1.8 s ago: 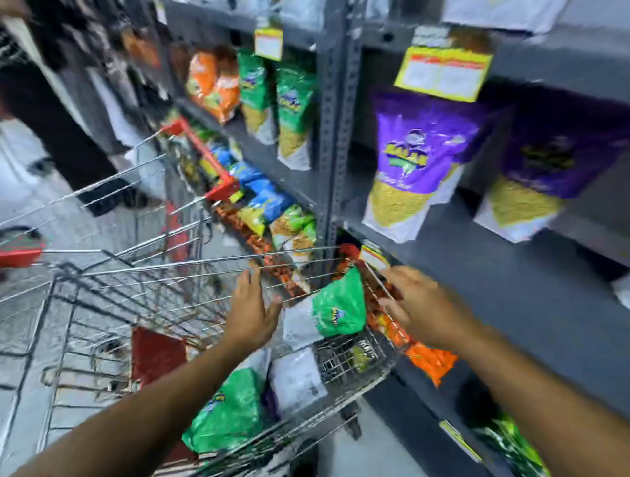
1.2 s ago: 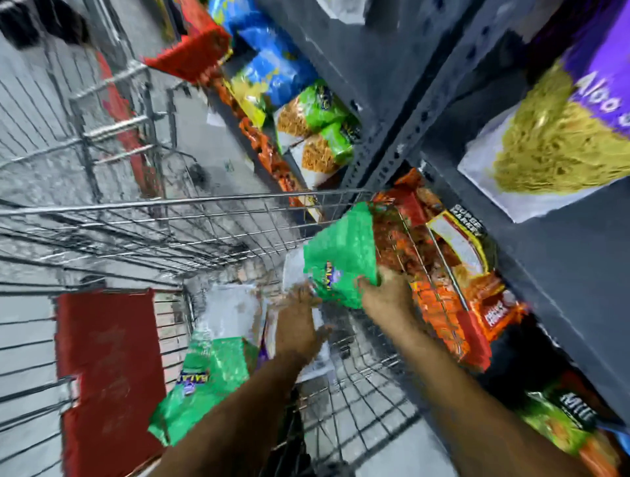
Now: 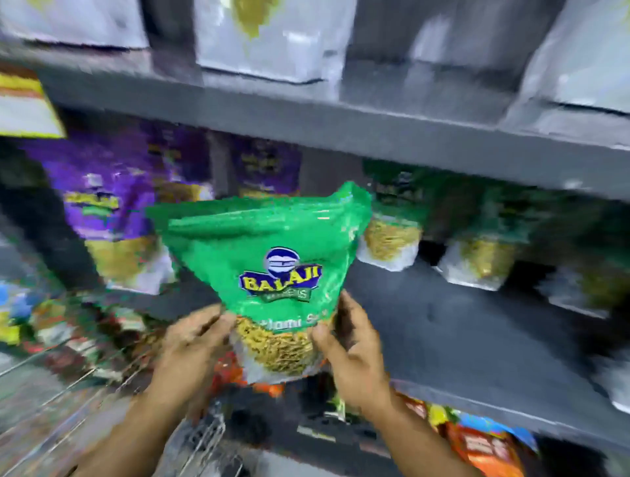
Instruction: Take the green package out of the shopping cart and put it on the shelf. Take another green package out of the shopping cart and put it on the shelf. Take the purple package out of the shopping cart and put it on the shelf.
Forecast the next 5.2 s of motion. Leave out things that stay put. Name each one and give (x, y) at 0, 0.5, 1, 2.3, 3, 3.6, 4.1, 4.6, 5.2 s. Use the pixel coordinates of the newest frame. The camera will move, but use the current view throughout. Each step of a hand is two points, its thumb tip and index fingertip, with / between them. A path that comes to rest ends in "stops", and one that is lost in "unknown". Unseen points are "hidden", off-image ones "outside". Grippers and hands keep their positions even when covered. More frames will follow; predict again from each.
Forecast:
green Balaji Ratlami Sev package: (277, 281) (523, 295) (514, 318) stops
green Balaji Ratlami Sev package: hidden hidden hidden outside (288, 271) (325, 266) stops
left hand: (234, 320)/(238, 332) (476, 300)/(490, 297) (385, 319)/(382, 293) outside (291, 316)/(285, 292) (262, 333)/(250, 304) outside outside outside
right hand: (309, 329)/(323, 296) (553, 340)/(565, 312) (533, 374)/(546, 366) outside (334, 292)/(331, 285) (304, 355)/(337, 329) outside outside outside

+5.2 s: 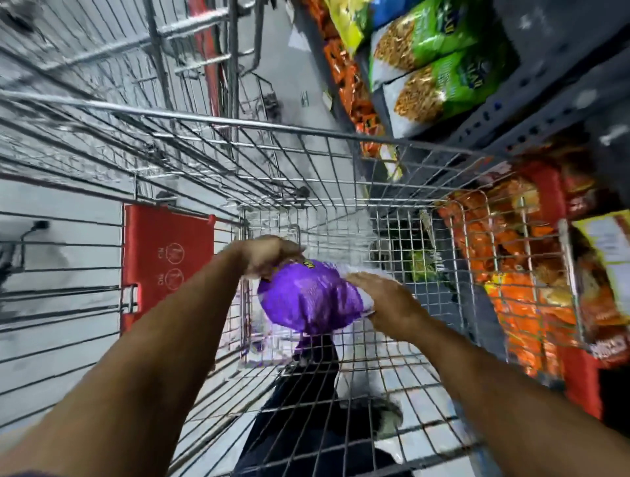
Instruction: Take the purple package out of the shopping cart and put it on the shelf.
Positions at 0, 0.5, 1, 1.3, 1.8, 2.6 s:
purple Balaji Aloo Sev package: (316, 295) outside hidden hidden hidden hidden
left hand: (304, 249)/(303, 264) outside outside outside outside outside
right hand: (367, 312)/(342, 271) outside outside unknown

